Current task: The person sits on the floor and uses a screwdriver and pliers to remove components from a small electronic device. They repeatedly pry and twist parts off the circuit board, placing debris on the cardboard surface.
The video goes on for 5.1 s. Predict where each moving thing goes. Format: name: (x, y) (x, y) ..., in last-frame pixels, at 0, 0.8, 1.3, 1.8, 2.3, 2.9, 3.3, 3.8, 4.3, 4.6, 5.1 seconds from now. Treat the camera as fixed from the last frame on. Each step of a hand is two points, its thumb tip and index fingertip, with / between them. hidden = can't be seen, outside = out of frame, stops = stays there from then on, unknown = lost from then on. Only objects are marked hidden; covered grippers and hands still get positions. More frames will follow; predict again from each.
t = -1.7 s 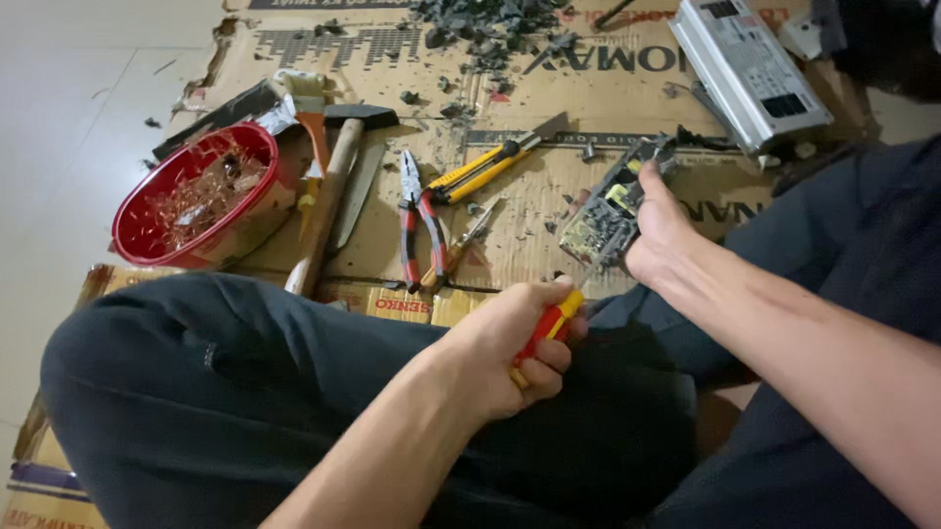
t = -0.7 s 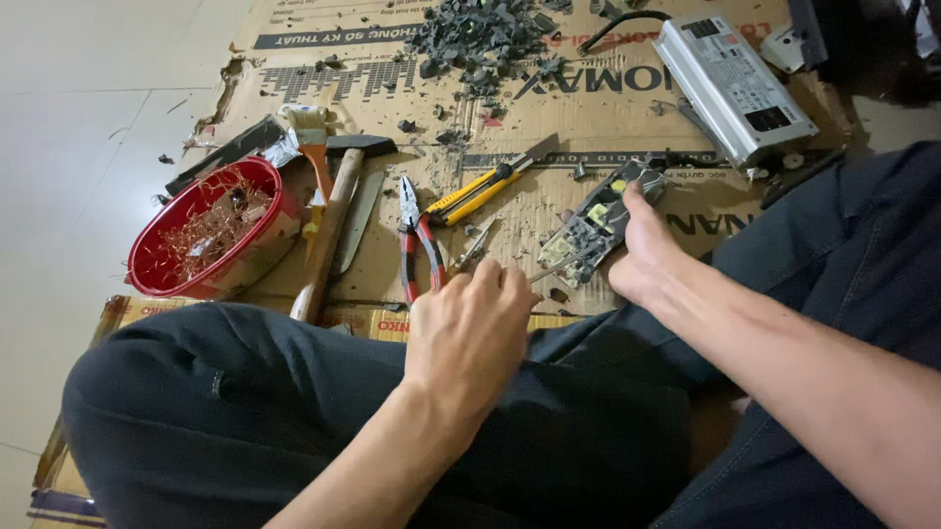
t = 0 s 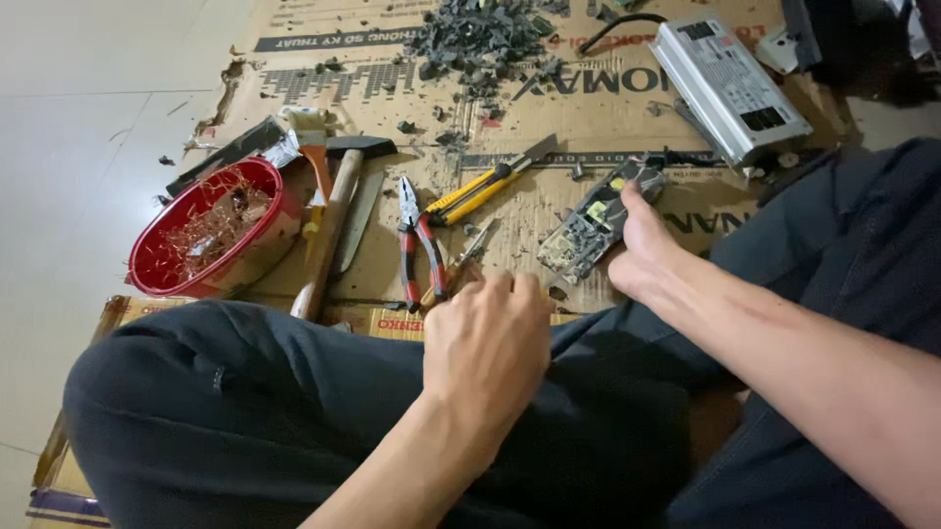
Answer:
yellow and red screwdriver: (526, 301) (522, 301) (527, 309) (520, 311) (497, 289) (499, 294) (516, 297) (523, 299) (529, 309) (536, 337) (512, 296)
left hand: (543, 313)/(523, 308) (530, 313)/(516, 308) (560, 316)/(529, 309) (538, 279)/(532, 295) (515, 287)/(504, 294) (524, 300)/(510, 286) (529, 307)/(515, 299) (538, 303)/(517, 318) (545, 316)/(522, 312) (562, 288)/(550, 330) (529, 308)/(507, 297)

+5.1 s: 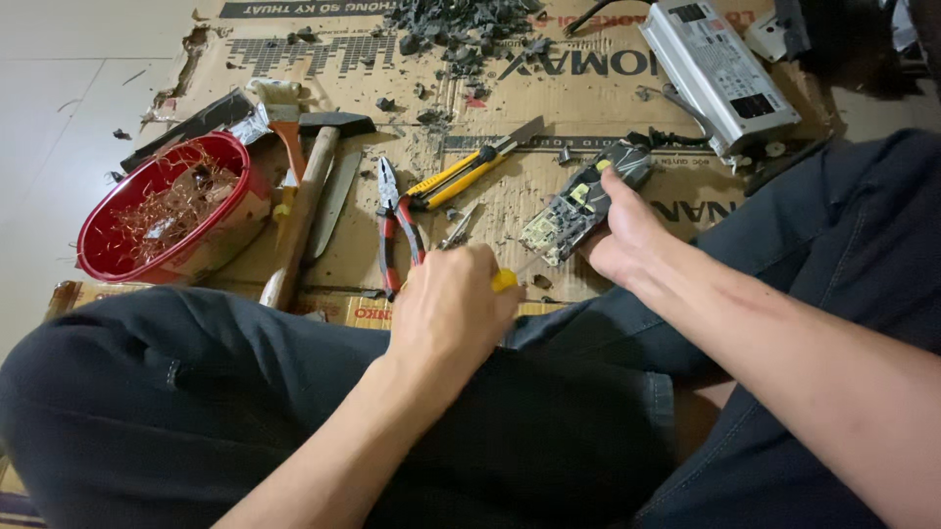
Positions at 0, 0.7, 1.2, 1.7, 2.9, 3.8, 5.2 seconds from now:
potted circuit board: (582, 203) (586, 199) (598, 202) (590, 198) (595, 199) (604, 187) (554, 201)
yellow and red screwdriver: (498, 284) (508, 289) (521, 295) (521, 289) (529, 306) (548, 303) (432, 235)
left hand: (516, 295)/(492, 284) (537, 302)/(506, 297) (538, 276)/(533, 318) (528, 306)/(506, 295) (551, 272)/(568, 296) (564, 264)/(576, 287) (450, 244)/(434, 241)
right hand: (611, 168)/(578, 179) (614, 166)/(585, 179) (615, 170)/(589, 185) (614, 169)/(582, 178) (616, 174)/(586, 183) (624, 146)/(584, 174) (546, 198)/(559, 198)

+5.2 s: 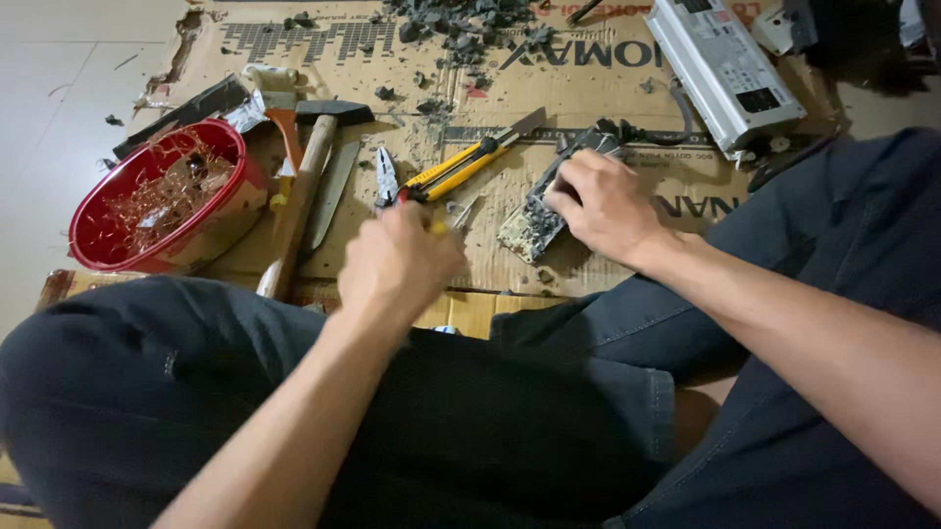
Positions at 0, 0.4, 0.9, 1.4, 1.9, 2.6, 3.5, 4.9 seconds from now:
potted circuit board: (556, 198) (564, 209) (590, 225) (586, 226) (588, 229) (588, 227) (582, 230) (581, 223)
yellow and red screwdriver: (432, 231) (395, 207) (354, 180) stops
small amber-handled screwdriver: (462, 219) (462, 219) (470, 188) (525, 191) (528, 164) hidden hidden (470, 215)
left hand: (451, 240)/(435, 237) (399, 212)/(378, 190) (463, 244)/(457, 238) (522, 237)/(532, 250) (521, 226)/(532, 241) (545, 218)/(541, 218) (568, 259)/(545, 275) (488, 231)/(498, 236)
right hand: (547, 195)/(561, 195) (573, 237)/(551, 187) (566, 263)/(576, 204) (566, 269)/(583, 206) (565, 265)/(581, 205) (552, 274)/(582, 209) (571, 266)/(586, 206) (560, 262)/(584, 201)

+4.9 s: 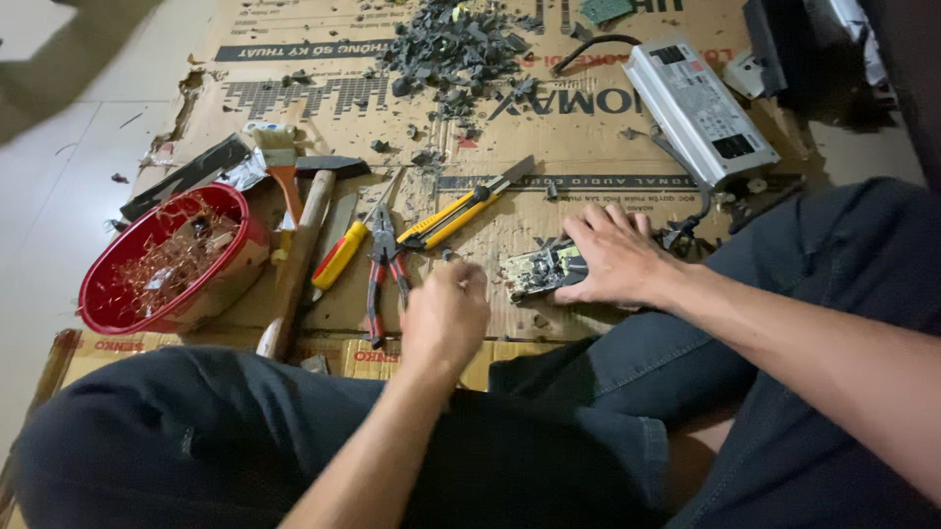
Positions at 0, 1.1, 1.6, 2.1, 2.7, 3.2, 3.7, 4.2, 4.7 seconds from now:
potted circuit board: (570, 263) (575, 266) (578, 252) (575, 249) (569, 257) (569, 258) (563, 256) (568, 236) (568, 232)
small amber-handled screwdriver: (459, 289) (419, 254) (462, 359) stops
red and black pliers: (385, 264) (385, 264) (383, 237) (466, 273) (469, 278) (490, 289) (492, 297) (490, 283) (509, 295)
left hand: (480, 281)/(490, 283) (402, 265)/(372, 267) (373, 256)/(367, 248) (450, 297)/(442, 278) (459, 297)/(448, 281) (485, 295)/(469, 310) (513, 315)/(506, 326) (519, 306)/(499, 324) (532, 308)/(512, 323)
right hand: (552, 302)/(572, 241) (530, 269)/(540, 248) (573, 278)/(587, 225) (567, 286)/(586, 231) (570, 287)/(579, 232) (560, 285)/(575, 229) (546, 283)/(570, 238) (559, 239)/(567, 223) (568, 247)/(570, 237)

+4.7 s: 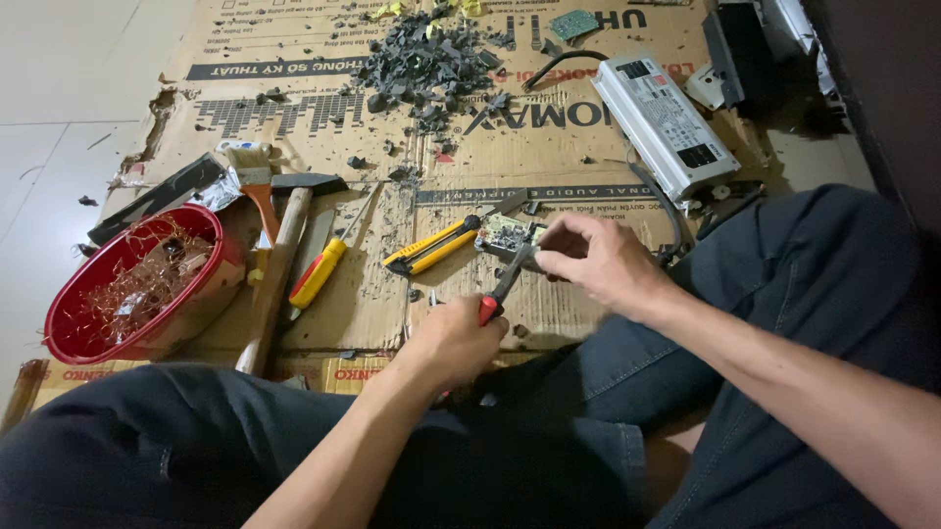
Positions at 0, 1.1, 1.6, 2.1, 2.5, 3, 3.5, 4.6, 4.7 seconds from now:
potted circuit board: (544, 244) (553, 248) (553, 248) (553, 248) (546, 248) (551, 259) (564, 255) (560, 235) (553, 265)
yellow and red screwdriver: (326, 259) (326, 259) (326, 259) (326, 259) (326, 259) (326, 259) (326, 259) (350, 298) (358, 290)
small amber-handled screwdriver: (439, 376) (439, 376) (439, 376) (439, 376) (439, 376) (422, 355) (403, 331) (455, 397) (455, 397)
red and black pliers: (487, 309) (429, 289) (429, 289) (429, 289) (423, 292) (399, 289) stops
left hand: (510, 321)/(491, 336) (515, 319)/(517, 321) (427, 280)/(431, 276) (294, 240)/(305, 245) (445, 330)/(397, 295) (390, 313)/(372, 317) (421, 320)/(406, 332) (371, 294)/(339, 299) (387, 301)/(341, 296)
right hand: (544, 259)/(545, 249) (512, 324)/(512, 321) (526, 301)/(524, 297) (567, 228)/(571, 220) (548, 280)/(552, 217) (577, 289)/(563, 237) (578, 244)/(588, 276) (565, 202)/(577, 216) (544, 223)/(551, 224)

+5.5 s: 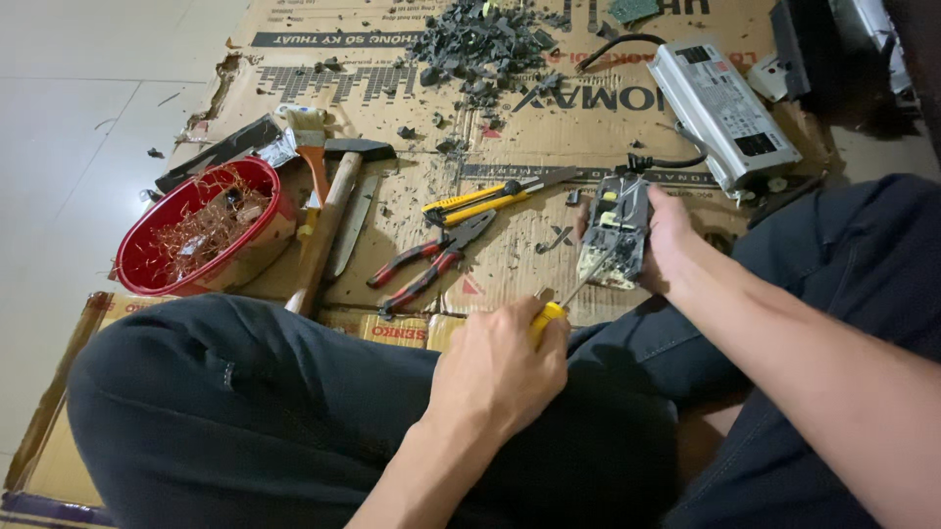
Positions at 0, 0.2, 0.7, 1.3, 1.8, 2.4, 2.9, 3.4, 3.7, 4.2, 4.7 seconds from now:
potted circuit board: (616, 231) (609, 236) (604, 236) (605, 225) (598, 227) (595, 228) (590, 218) (600, 221) stops
yellow and red screwdriver: (545, 319) (543, 327) (544, 330) (559, 332) (549, 326) (551, 336) (564, 363) (563, 343) (574, 363) (547, 342) (553, 334)
left hand: (558, 324)/(544, 340) (560, 329)/(538, 340) (557, 333)/(536, 350) (581, 316)/(578, 356) (568, 323)/(539, 314) (571, 331)/(539, 330) (562, 288)/(591, 339) (578, 311)/(559, 338) (599, 315)/(592, 347) (568, 306)/(560, 338) (558, 342)/(527, 336)

